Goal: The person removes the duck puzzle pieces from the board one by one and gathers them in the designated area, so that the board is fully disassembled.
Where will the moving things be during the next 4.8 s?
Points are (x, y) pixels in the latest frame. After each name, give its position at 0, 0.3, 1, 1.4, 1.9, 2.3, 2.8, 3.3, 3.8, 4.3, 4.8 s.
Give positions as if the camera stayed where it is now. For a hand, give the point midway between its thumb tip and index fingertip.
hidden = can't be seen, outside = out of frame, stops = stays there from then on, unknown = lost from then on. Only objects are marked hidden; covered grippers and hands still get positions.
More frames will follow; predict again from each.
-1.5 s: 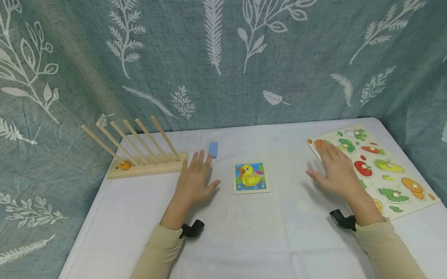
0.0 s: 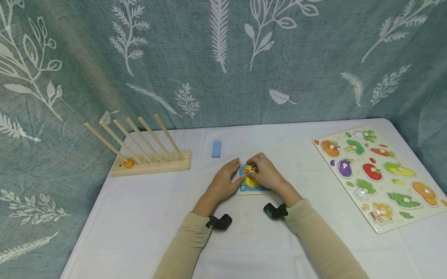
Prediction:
blue puzzle piece with orange duck beak: (244, 169) (244, 168) (252, 162) (276, 160) stops
right hand: (237, 168) (238, 167) (244, 159) (267, 156) (272, 159) (272, 158) (264, 157) (246, 161) (239, 167) stops

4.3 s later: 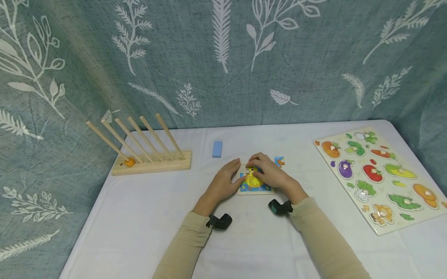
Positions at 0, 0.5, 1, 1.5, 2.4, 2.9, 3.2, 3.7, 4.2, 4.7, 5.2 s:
puzzle piece with yellow duck head: (254, 169) (254, 168) (254, 168) (260, 163) (292, 160) stops
right hand: (240, 169) (242, 166) (243, 165) (251, 160) (283, 157) (283, 158) (282, 158) (280, 155) (260, 162) (249, 166) (250, 171)

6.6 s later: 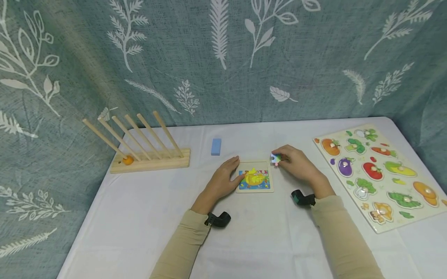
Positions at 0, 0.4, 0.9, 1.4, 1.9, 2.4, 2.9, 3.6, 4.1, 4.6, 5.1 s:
blue puzzle piece with green bush: (276, 160) (296, 156) (307, 158) stops
blue puzzle piece with yellow duck chest: (244, 174) (244, 174) (244, 174) (244, 174) (244, 174) (244, 174) (244, 174) (244, 175) (245, 174) (263, 170) (280, 173)
left hand: (233, 166) (233, 166) (233, 166) (233, 166) (233, 166) (232, 172) (232, 177) (232, 177) unknown
right hand: (265, 157) (283, 154) (295, 155) (295, 155) (292, 153) (266, 156) (236, 172) (232, 175) (234, 173) (252, 169) (267, 170)

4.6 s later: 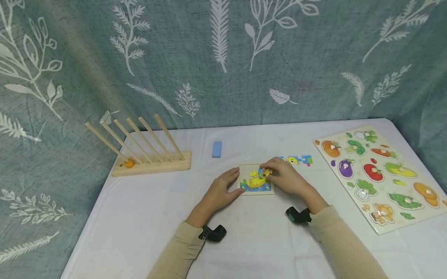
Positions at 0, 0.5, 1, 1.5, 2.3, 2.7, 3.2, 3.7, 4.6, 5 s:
blue puzzle piece with yellow duck chest: (264, 172) (281, 174) (281, 174) (280, 174) hidden hidden (282, 175) stops
yellow puzzle piece with duck body: (255, 177) (255, 177) (255, 177) (255, 177) (255, 177) (255, 177) (254, 176) (255, 175) (288, 169) (295, 173)
right hand: (253, 171) (268, 172) (269, 172) (270, 169) (251, 170) (245, 173) (245, 174) (245, 173) (279, 166) (285, 169)

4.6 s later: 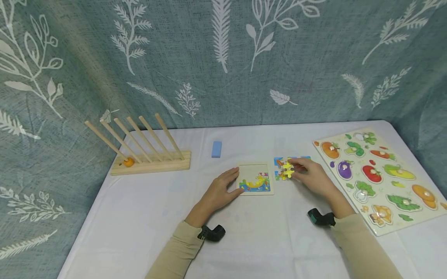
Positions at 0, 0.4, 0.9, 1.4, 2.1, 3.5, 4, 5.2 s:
yellow puzzle piece with duck body: (287, 170) (294, 174) (295, 175) (294, 174) hidden (295, 175) stops
puzzle piece with duck tail and pink patch: (263, 177) (263, 177) (263, 177) (263, 177) (263, 177) (263, 177) (263, 177) (310, 174)
right hand: (279, 166) (285, 170) (285, 171) (283, 168) (259, 172) (251, 176) (251, 174) (296, 171)

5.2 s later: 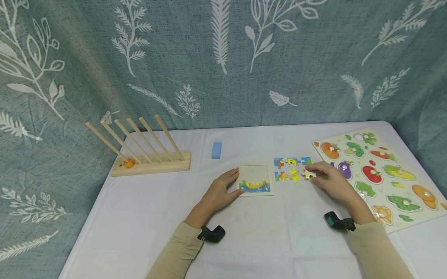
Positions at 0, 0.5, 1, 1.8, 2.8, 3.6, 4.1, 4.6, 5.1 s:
blue puzzle piece with water and green leaves: (244, 187) (244, 187) (244, 187) (244, 187) (243, 187) (244, 187) (243, 187) (258, 187) (282, 188)
right hand: (296, 171) (297, 173) (297, 172) (265, 175) (235, 183) (234, 183) (234, 182) (248, 183) (271, 184)

